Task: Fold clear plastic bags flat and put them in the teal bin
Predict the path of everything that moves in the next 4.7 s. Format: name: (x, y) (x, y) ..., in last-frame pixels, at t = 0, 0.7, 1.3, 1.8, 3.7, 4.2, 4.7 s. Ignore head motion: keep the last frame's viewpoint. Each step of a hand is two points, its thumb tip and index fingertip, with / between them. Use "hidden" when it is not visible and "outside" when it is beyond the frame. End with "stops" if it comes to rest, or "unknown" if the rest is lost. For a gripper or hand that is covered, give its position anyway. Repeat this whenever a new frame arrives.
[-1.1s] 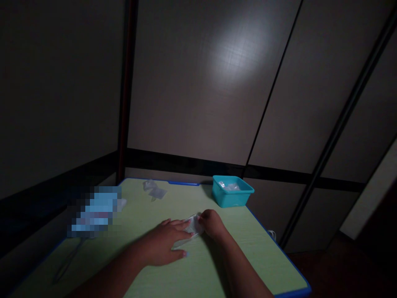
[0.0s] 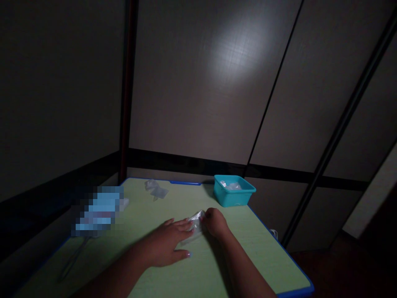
clear plastic bag: (194, 225) (196, 225) (197, 224) (189, 223) (186, 228) (183, 228) (180, 232)
right hand: (202, 218)/(205, 219) (204, 216)/(206, 218) (204, 214)/(205, 216) (195, 221)/(195, 220) (199, 240)/(188, 214) (188, 237)/(180, 216) (182, 243)/(179, 218)

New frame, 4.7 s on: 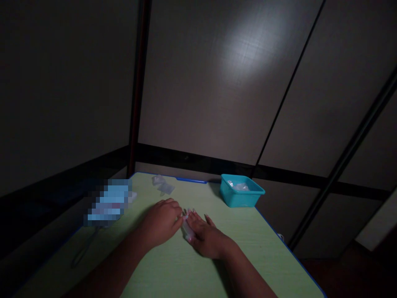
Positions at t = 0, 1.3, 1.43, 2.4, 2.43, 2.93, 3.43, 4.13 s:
clear plastic bag: (187, 229) (189, 228) (191, 226) (191, 227) (191, 227) (192, 228) (187, 225) (194, 217)
left hand: (184, 217)/(181, 220) (191, 245)/(185, 222) (192, 236)/(187, 220) (194, 244)/(187, 221) (195, 244)/(187, 221) (195, 234)/(193, 212) (191, 209)/(186, 215) (192, 217)/(192, 214)
right hand: (189, 241)/(186, 215) (200, 224)/(193, 209) (207, 210)/(202, 205) (199, 228)/(203, 228) (199, 228)/(202, 227) (195, 229)/(200, 228) (192, 222)/(196, 222) (199, 213)/(207, 214)

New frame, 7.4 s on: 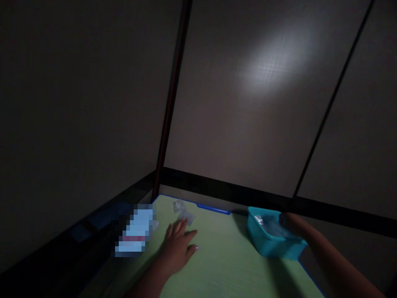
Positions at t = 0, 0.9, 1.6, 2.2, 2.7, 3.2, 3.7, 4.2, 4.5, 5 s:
clear plastic bag: (185, 216) (201, 232) (201, 249) (202, 234) (207, 241) (204, 259) (214, 253) (208, 243) (205, 255) (199, 251)
left hand: (196, 248)/(198, 232) (193, 220)/(193, 220) (197, 228)/(197, 227) (196, 226)/(194, 231) (199, 233)/(196, 236) (205, 243)/(205, 239) (206, 245)/(205, 244) (199, 229)/(203, 223) (209, 244)/(206, 242) (204, 234)/(202, 238)
right hand: (286, 224)/(282, 224) (231, 245)/(230, 231) (212, 243)/(212, 257) (227, 233)/(218, 235) (216, 242)/(215, 239) (208, 260)/(209, 245) (239, 234)/(238, 229) (217, 245)/(216, 247) (214, 244)/(208, 260) (197, 268)/(203, 264)

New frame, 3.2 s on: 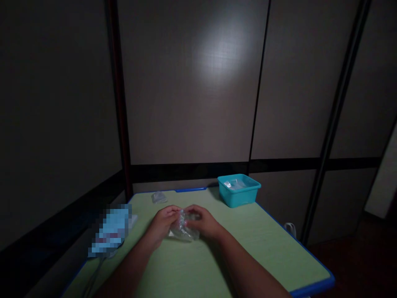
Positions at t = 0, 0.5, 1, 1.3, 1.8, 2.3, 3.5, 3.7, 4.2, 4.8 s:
clear plastic bag: (184, 225) (192, 219) (186, 213) (184, 222) (178, 221) (181, 215) (183, 219) (186, 221) (193, 220) (189, 224)
left hand: (182, 213)/(182, 211) (183, 214)/(184, 215) (174, 203)/(179, 200) (185, 211)/(184, 213) (179, 206)/(180, 210) (177, 205)/(176, 211) (173, 203)/(182, 200) (169, 202)/(179, 199) (169, 202)/(180, 206) (163, 207)/(165, 201)
right hand: (186, 224)/(187, 214) (210, 197)/(210, 195) (193, 210)/(193, 214) (189, 210)/(188, 224) (177, 232)/(183, 229) (190, 214)/(190, 207) (195, 220)/(191, 205) (203, 209)/(198, 206) (209, 200)/(210, 199) (205, 201)/(205, 195)

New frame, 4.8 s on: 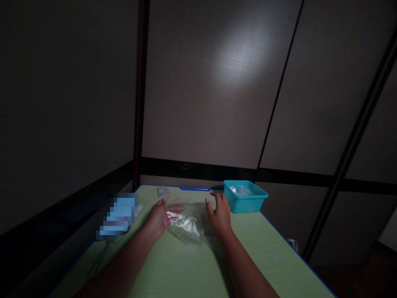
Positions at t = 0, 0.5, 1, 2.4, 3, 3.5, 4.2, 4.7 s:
left hand: (169, 201)/(171, 197) (172, 201)/(167, 193) (180, 203)/(178, 206) (192, 231)/(179, 209) (193, 244)/(184, 212) (195, 248)/(187, 212) (193, 246)/(184, 211) (193, 244)/(183, 211)
right hand: (210, 202)/(211, 196) (186, 237)/(186, 230) (186, 246)/(189, 234) (204, 222)/(210, 215) (207, 211)/(215, 226) (189, 226)/(188, 214) (211, 219)/(214, 229) (206, 222)/(205, 225)

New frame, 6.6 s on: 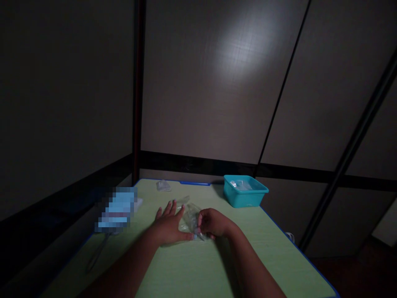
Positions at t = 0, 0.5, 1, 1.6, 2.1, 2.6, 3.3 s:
right hand: (200, 232)/(199, 225) (204, 229)/(204, 225) (206, 223)/(203, 222) (200, 228)/(195, 211) (192, 231)/(193, 224) (189, 234)/(189, 225) (188, 239)/(187, 222)

